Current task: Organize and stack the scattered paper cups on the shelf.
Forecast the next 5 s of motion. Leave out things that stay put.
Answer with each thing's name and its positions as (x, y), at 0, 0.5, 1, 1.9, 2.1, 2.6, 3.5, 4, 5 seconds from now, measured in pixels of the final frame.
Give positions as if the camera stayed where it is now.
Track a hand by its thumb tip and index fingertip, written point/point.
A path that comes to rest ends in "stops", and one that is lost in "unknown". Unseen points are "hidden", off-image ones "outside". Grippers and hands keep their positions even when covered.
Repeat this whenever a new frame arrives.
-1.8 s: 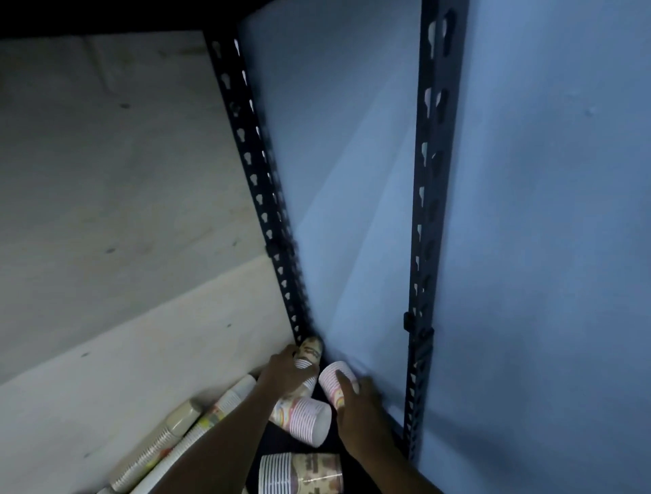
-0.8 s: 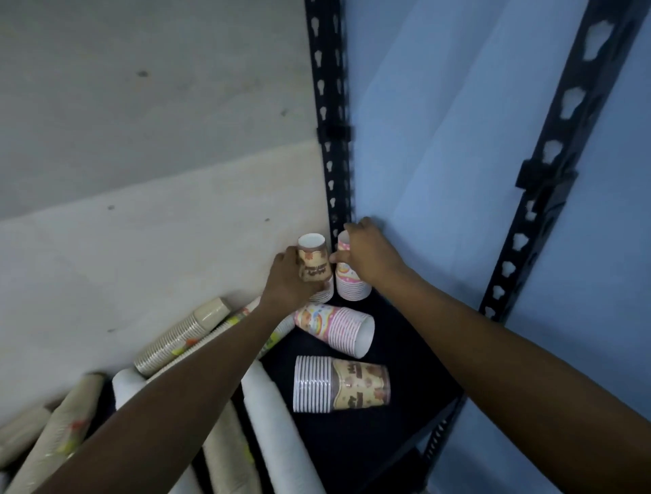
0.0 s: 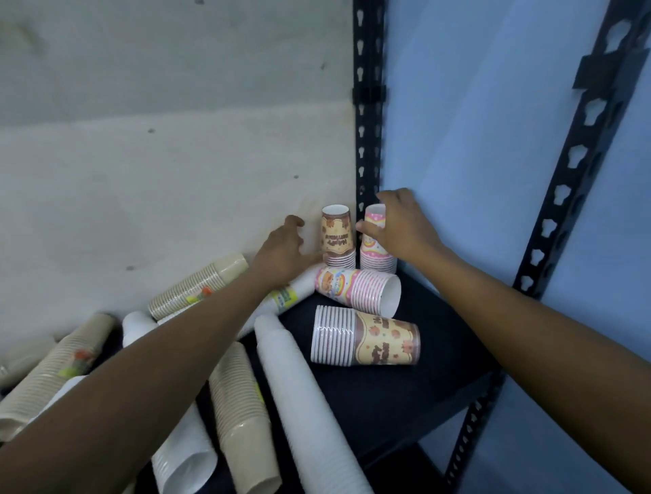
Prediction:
brown printed paper cup stack: (365, 338) (365, 338) (372, 340) (346, 261) (346, 243) (363, 264) (376, 279) (365, 267) (365, 267)
pink printed paper cup stack: (358, 289) (358, 289) (366, 293) (413, 190) (420, 213) (413, 267) (418, 273) stops
tall white cup stack: hidden hidden (203, 378) (203, 378) (203, 378) (203, 378) (203, 378) (203, 378) (213, 277)
tall white cup stack: (280, 300) (280, 300) (280, 300) (280, 300) (280, 300) (280, 300) (280, 300) (280, 300) (231, 312)
left hand: (326, 257)/(300, 225) (306, 274)/(292, 261) (363, 379)/(371, 301) (346, 305)/(354, 250) (359, 284)/(344, 247) (377, 293)/(354, 258) (281, 291)/(254, 258) (268, 270)/(266, 251) (273, 252)/(278, 212)
right hand: (358, 226)/(380, 198) (348, 250)/(355, 229) (343, 281)/(353, 268) (402, 208)/(425, 177) (405, 234)/(433, 200) (402, 282)/(428, 254) (365, 306)/(372, 294) (298, 304)/(296, 266) (298, 276)/(278, 246)

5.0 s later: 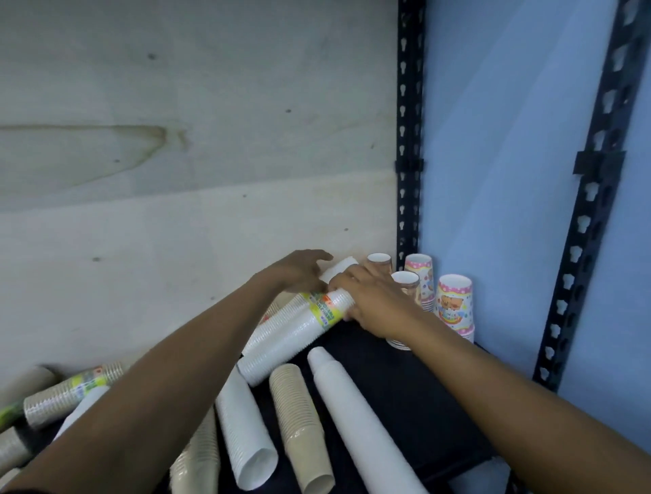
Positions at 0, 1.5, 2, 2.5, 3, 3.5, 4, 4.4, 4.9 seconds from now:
tall white cup stack: (300, 304) (315, 264) stops
tall white cup stack: (297, 336) (351, 274) (356, 274) (343, 289) stops
tall white cup stack: (366, 428) (366, 428) (366, 428) (366, 428) (366, 428) (390, 462) (377, 392) (363, 302) (361, 298)
beige paper cup stack: (272, 327) (272, 327) (272, 327) (272, 327) (272, 327) (275, 333) (269, 310) (234, 295) (228, 312)
left hand: (326, 291)/(331, 258) (322, 248)/(306, 225) (324, 253)/(304, 228) (282, 283)/(271, 268) (270, 331)/(264, 307) (280, 335)/(285, 306) (274, 314)/(268, 280) (253, 295)/(232, 273) (244, 314)/(215, 291)
right hand: (347, 313)/(332, 286) (347, 245)/(358, 211) (349, 248)/(364, 218) (361, 243)/(390, 202) (340, 376)/(360, 339) (334, 402)/(360, 365) (338, 341)/(359, 310) (350, 285)/(374, 242) (352, 288)/(376, 249)

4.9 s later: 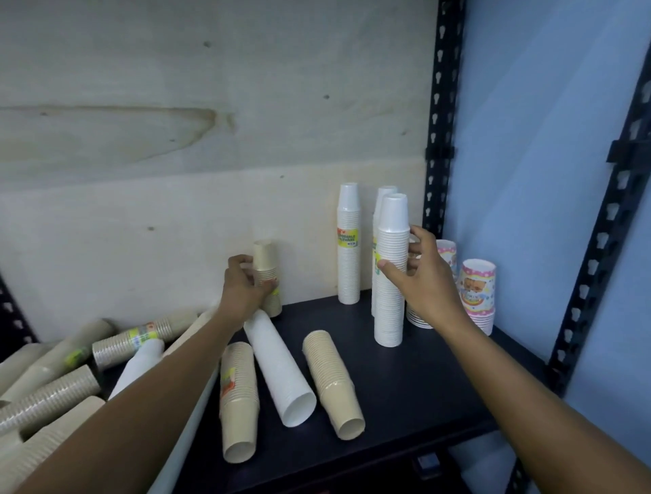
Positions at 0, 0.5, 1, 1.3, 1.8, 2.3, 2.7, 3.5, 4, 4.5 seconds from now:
tall white cup stack: (279, 368) (279, 368) (279, 368) (279, 368) (279, 368) (276, 364) (276, 341) (322, 233) (306, 257) (307, 257)
beige paper cup stack: (239, 401) (239, 401) (239, 401) (239, 401) (239, 401) (237, 405) (235, 383) (260, 292) (260, 301) (259, 299)
left hand: (276, 285)/(250, 263) (276, 286)/(247, 267) (252, 290)/(228, 274) (248, 300)/(237, 296) (243, 347)/(234, 334) (210, 402)/(267, 380) (231, 398)/(260, 355) (270, 299)/(260, 278) (266, 305)/(253, 285) (268, 306)/(245, 276)
right hand: (381, 263)/(405, 229) (380, 271)/(397, 251) (408, 247)/(428, 225) (374, 267)/(378, 250) (274, 334)/(282, 319) (244, 350)/(275, 331) (254, 327)/(274, 317) (314, 239)/(337, 211) (299, 264)/(318, 239) (298, 267)/(316, 246)

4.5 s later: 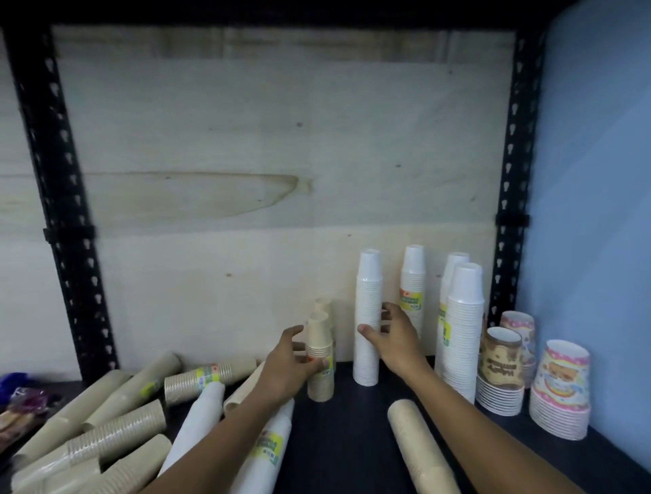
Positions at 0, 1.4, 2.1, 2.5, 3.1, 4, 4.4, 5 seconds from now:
tall white cup stack: (264, 450) outside (244, 466) (229, 393) (216, 371) (353, 359) (371, 346) (369, 346)
beige paper cup stack: (421, 448) outside (408, 472) (355, 423) (291, 404) (289, 412) stops
left hand: (327, 364)/(306, 329) (277, 446)/(272, 424) (272, 426)/(256, 369) (249, 373)/(204, 308) (231, 369)/(207, 332) (371, 370)/(345, 317) (387, 360)/(358, 316) (386, 357)/(345, 311)
right hand: (359, 327)/(377, 306) (465, 447)/(402, 424) (416, 456)/(393, 414) (350, 412)/(357, 378) (294, 391)/(314, 365) (409, 382)/(408, 372) (439, 410)/(436, 393) (425, 439)/(420, 419)

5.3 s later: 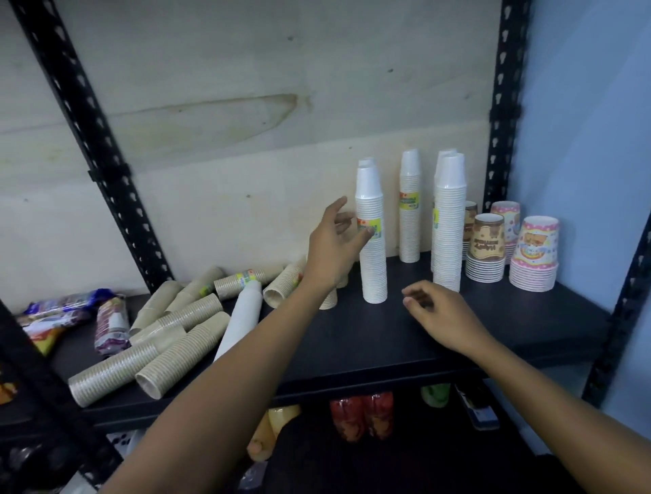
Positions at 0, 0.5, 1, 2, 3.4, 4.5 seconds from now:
tall white cup stack: (240, 326) (240, 326) (237, 340) (209, 300) (224, 273) (388, 245)
beige paper cup stack: (285, 283) (285, 283) (282, 277) (256, 262) (278, 279) (278, 275)
left hand: (372, 228)/(345, 200) (251, 281)/(241, 274) (261, 299)/(242, 291) (238, 276)/(207, 243) (242, 271)/(206, 235) (406, 245)/(371, 212)
right hand: (406, 301)/(403, 296) (300, 301)/(298, 299) (259, 289)/(281, 276) (250, 281)/(269, 237) (278, 301)/(301, 273) (437, 321)/(435, 319)

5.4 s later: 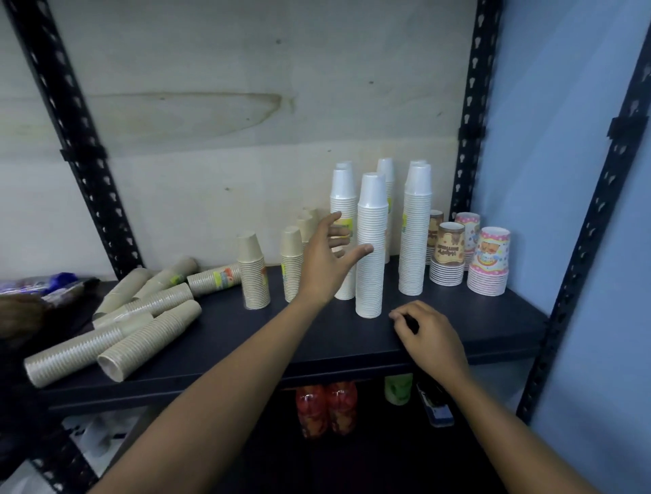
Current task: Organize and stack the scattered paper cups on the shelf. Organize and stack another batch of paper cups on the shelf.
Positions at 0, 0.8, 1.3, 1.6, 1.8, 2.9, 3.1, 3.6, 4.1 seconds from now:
beige paper cup stack: (144, 306) (144, 306) (144, 306) (136, 305) (138, 305) (150, 239) (208, 263) (253, 281) (260, 279)
beige paper cup stack with colorful label: (219, 278) (219, 278) (219, 278) (224, 278) (223, 279) (257, 238) (290, 260) (308, 282) (305, 281)
left hand: (371, 248)/(341, 216) (151, 287)/(144, 271) (138, 306)/(136, 287) (136, 310)/(139, 298) (135, 314)/(139, 298) (171, 233)/(150, 207) (224, 257)/(210, 225) (262, 273)/(247, 256) (274, 271)/(257, 252)
right hand: (397, 317)/(392, 318) (197, 300)/(196, 285) (195, 287)/(193, 265) (222, 282)/(213, 265) (222, 281)/(214, 267) (247, 228)/(243, 219) (279, 257)/(282, 224) (290, 273)/(307, 240) (288, 282)/(305, 237)

